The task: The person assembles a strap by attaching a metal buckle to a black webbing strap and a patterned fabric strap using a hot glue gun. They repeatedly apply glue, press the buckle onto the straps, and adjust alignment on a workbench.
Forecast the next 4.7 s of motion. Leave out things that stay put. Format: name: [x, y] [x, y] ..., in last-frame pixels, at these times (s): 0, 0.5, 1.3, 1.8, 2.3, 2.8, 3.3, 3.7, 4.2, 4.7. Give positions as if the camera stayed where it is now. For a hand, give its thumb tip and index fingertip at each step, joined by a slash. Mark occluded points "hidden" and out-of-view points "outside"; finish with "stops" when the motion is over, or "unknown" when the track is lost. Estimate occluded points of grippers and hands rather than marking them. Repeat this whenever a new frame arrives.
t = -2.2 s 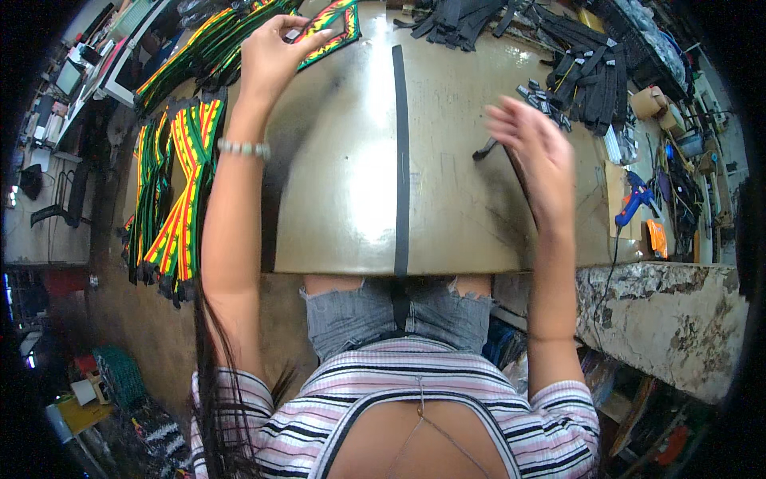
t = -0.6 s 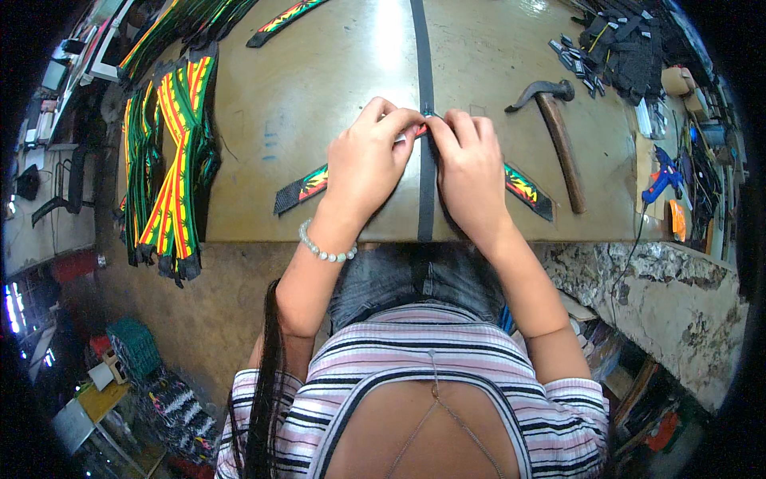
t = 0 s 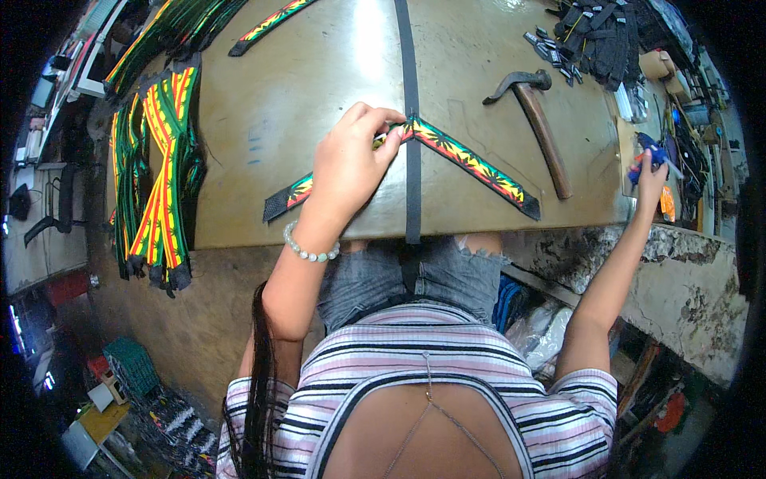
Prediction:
leaf-patterned V-shaped strap: [414, 126] [413, 127] [414, 126] [421, 148] [423, 154] [430, 165] [426, 161] [427, 165] [428, 161] [439, 171]
black webbing strip: [412, 105] [412, 105] [412, 105] [420, 124] [424, 132] [434, 150] [433, 146] [428, 146] stops
blue hot glue gun: [652, 156] [475, 94] [476, 156] [650, 172] stops
small black folded tag: hidden hidden hidden hidden [542, 47] [483, 157] [437, 180] [417, 163] [422, 168] hidden
bunch of printed labels: hidden hidden hidden hidden hidden [376, 205] [378, 184] [380, 169] [390, 172] hidden
left hand: [400, 134]/[398, 124] [399, 135]/[391, 125] [398, 132]/[389, 123] [403, 155]/[395, 149] [403, 162]/[395, 154] [416, 188]/[408, 179] [422, 180]/[410, 179] [408, 168]/[393, 165] [414, 167]/[408, 158] [413, 172]/[412, 162]
right hand: [646, 145]/[649, 148] [482, 110]/[499, 82] [487, 164]/[498, 136] [643, 172]/[651, 192] [541, 49]/[548, 47] [488, 176]/[485, 160] [460, 182]/[461, 164] [460, 217]/[453, 202] [447, 192]/[436, 180] [429, 147]/[431, 144]

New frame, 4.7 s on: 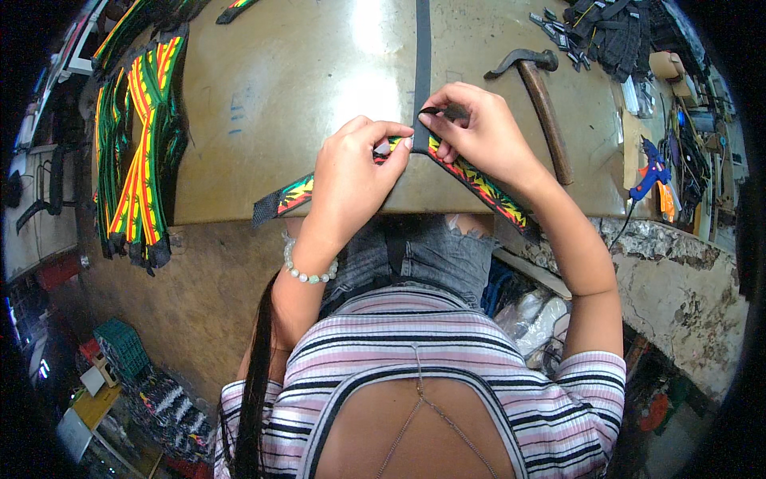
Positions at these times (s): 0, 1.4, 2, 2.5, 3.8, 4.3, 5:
black webbing strip: [421, 120] [422, 98] [421, 89] [420, 83] [422, 162] [430, 158] [420, 170]
wooden-handled hammer: [542, 103] [542, 103] [481, 115] [542, 108] [558, 104] stops
bunch of printed labels: hidden hidden hidden hidden [394, 137] [393, 144] [390, 155]
left hand: [405, 144]/[404, 135] [401, 144]/[402, 129] [380, 146]/[375, 140] [393, 155]/[381, 142] [409, 131]/[404, 121] [410, 140]/[425, 122] [395, 150]/[397, 141]
right hand: [424, 119]/[426, 116] [475, 127]/[483, 102] [473, 153]/[479, 141] [539, 115]/[551, 105] [434, 147]/[427, 126] [447, 194]/[430, 175] [647, 149]/[650, 155]

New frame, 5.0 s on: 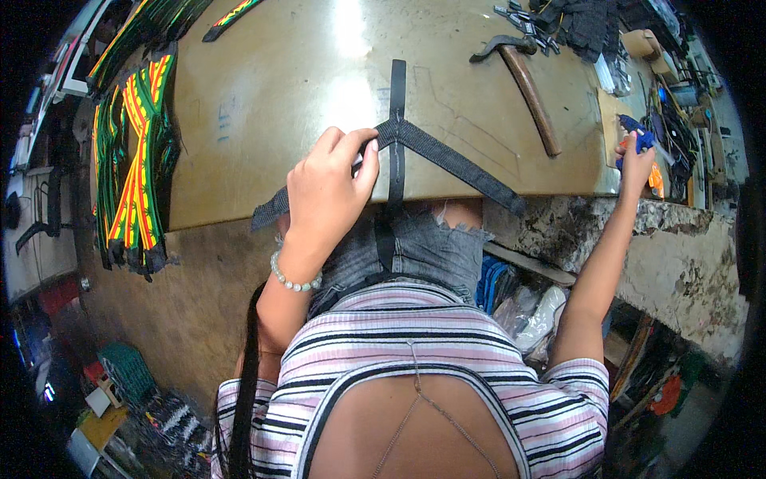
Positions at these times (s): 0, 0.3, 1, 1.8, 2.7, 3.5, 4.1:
leaf-patterned V-shaped strap: [399, 129] [403, 125] [402, 125] [414, 120] stops
black webbing strip: [396, 162] [402, 156] [401, 160] [412, 144] stops
blue hot glue gun: [638, 138] [486, 105] [471, 144] [628, 132] stops
bunch of printed labels: [367, 151] [367, 155] [367, 155] [385, 168] [387, 175] [374, 172] hidden
small white printed label: hidden hidden hidden hidden [412, 159] [418, 171] [405, 127]
left hand: [371, 145]/[372, 136] [381, 142]/[377, 135] [380, 141]/[373, 138] [356, 118]/[377, 90] [406, 169]/[404, 143] [402, 164]/[396, 160] [391, 121]/[371, 120]
right hand: [628, 125]/[632, 132] [497, 114]/[505, 94] [467, 160]/[483, 128] [403, 154]/[397, 146] [426, 186]/[423, 158] [427, 163]/[421, 155] [412, 130]/[426, 135]

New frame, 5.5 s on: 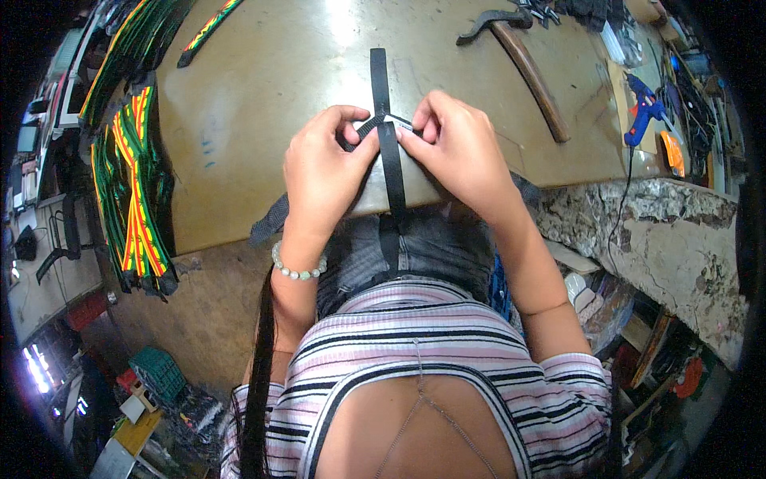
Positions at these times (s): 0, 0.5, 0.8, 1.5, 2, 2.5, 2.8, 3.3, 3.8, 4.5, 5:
leaf-patterned V-shaped strap: [381, 122] [414, 138] [413, 136] [385, 128] [385, 128] [397, 125] [397, 124] hidden hidden hidden hidden
black webbing strip: [390, 158] [414, 98] [374, 65] [373, 64] [373, 64] [375, 51] [371, 54] hidden hidden hidden hidden
wooden-handled hammer: [525, 67] [525, 67] [525, 67] [528, 54] [479, 102] [529, 71] [498, 34] stops
small white printed label: [401, 123] [401, 129] [401, 129] [401, 129] [401, 129] [389, 123] [385, 125] hidden hidden hidden hidden
black webbing strip: hidden hidden hidden hidden hidden hidden hidden hidden outside [415, 37] [378, 81]
left hand: [376, 135]/[362, 124] [390, 133]/[375, 118] [387, 133]/[386, 113] [352, 125]/[351, 87] [321, 117]/[319, 88] [390, 127]/[357, 119] [367, 127]/[352, 121] [344, 146]/[345, 133] [361, 146]/[363, 133] [375, 136]/[377, 145] [379, 198]/[363, 205]
right hand: [402, 140]/[415, 126] [382, 80]/[383, 72] outside [519, 58]/[540, 50] [459, 131]/[481, 134] [528, 80]/[543, 69] [414, 137]/[425, 117] unknown

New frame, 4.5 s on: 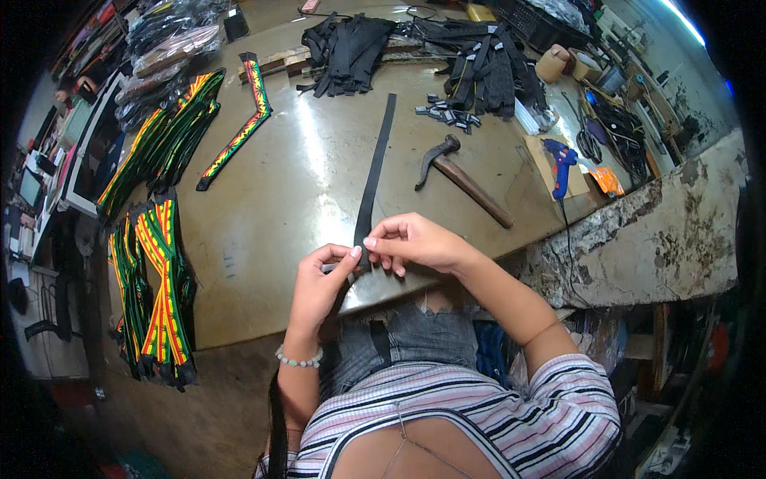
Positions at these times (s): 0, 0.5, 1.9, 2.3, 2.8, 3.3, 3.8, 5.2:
blue hot glue gun: [561, 164] [561, 164] [404, 195] [378, 197] [368, 196] [559, 159] stops
bunch of printed labels: hidden hidden [332, 307] [335, 308] [329, 306] [317, 282] [304, 251] hidden
black webbing strip: [375, 177] [358, 207] [333, 204] stops
leaf-patterned V-shaped strap: [263, 113] [263, 113] [263, 113] [263, 113] [263, 113] [264, 112] [313, 176] [340, 218]
left hand: [357, 251]/[359, 258] [366, 298]/[354, 305] [361, 312]/[360, 296] [364, 312]/[363, 296] [364, 313]/[354, 287] [239, 154]/[227, 147] [325, 232]/[293, 220] [332, 225]/[329, 220]
right hand: [364, 245]/[365, 256] [344, 106]/[346, 110] [417, 203]/[420, 176] [384, 207]/[390, 181] [404, 194]/[389, 167] [565, 175]/[579, 187] [305, 143]/[291, 153] [357, 235]/[343, 217]

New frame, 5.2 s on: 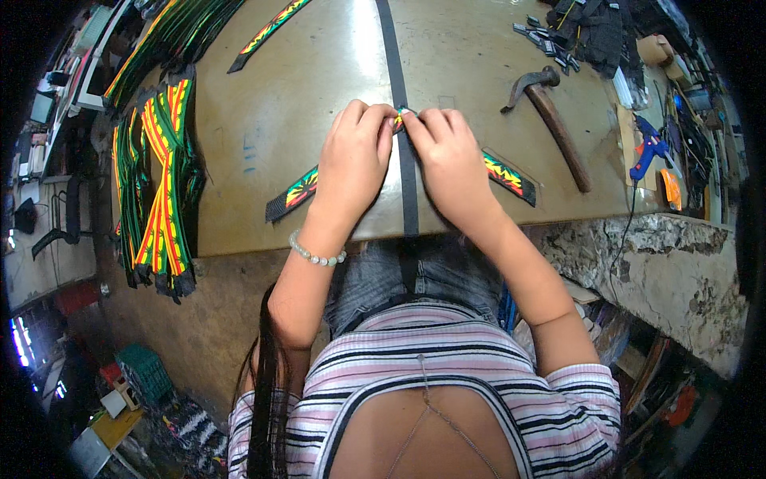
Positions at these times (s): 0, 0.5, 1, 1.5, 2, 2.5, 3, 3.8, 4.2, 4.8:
blue hot glue gun: [649, 146] [649, 146] [530, 84] [462, 80] [470, 144] [647, 155] stops
black webbing strip: [400, 98] [400, 98] [400, 98] [400, 98] [400, 98] [401, 103] [402, 108] [410, 157] stops
leaf-patterned V-shaped strap: [401, 119] [407, 118] [403, 119] [401, 119] [402, 119] [406, 118] [406, 125] [415, 177] [416, 178] [411, 183]
small bunch of black tags: hidden hidden hidden hidden hidden hidden [533, 32] [499, 106] [472, 101] [472, 101]
left hand: [390, 125]/[388, 118] [382, 122]/[379, 114] [388, 124]/[383, 115] [393, 124]/[386, 117] [389, 125]/[383, 119] [386, 126]/[378, 119] [386, 134]/[379, 127] [397, 181]/[391, 174] [398, 182]/[392, 174] [388, 195]/[386, 186]
right hand: [419, 144]/[406, 118] [643, 144]/[662, 165] [546, 94]/[549, 58] [461, 97]/[475, 62] [485, 148]/[487, 108] [642, 146]/[645, 166] [535, 37]/[538, 31] [509, 112]/[507, 99] [497, 121]/[483, 94] [428, 177]/[429, 165]

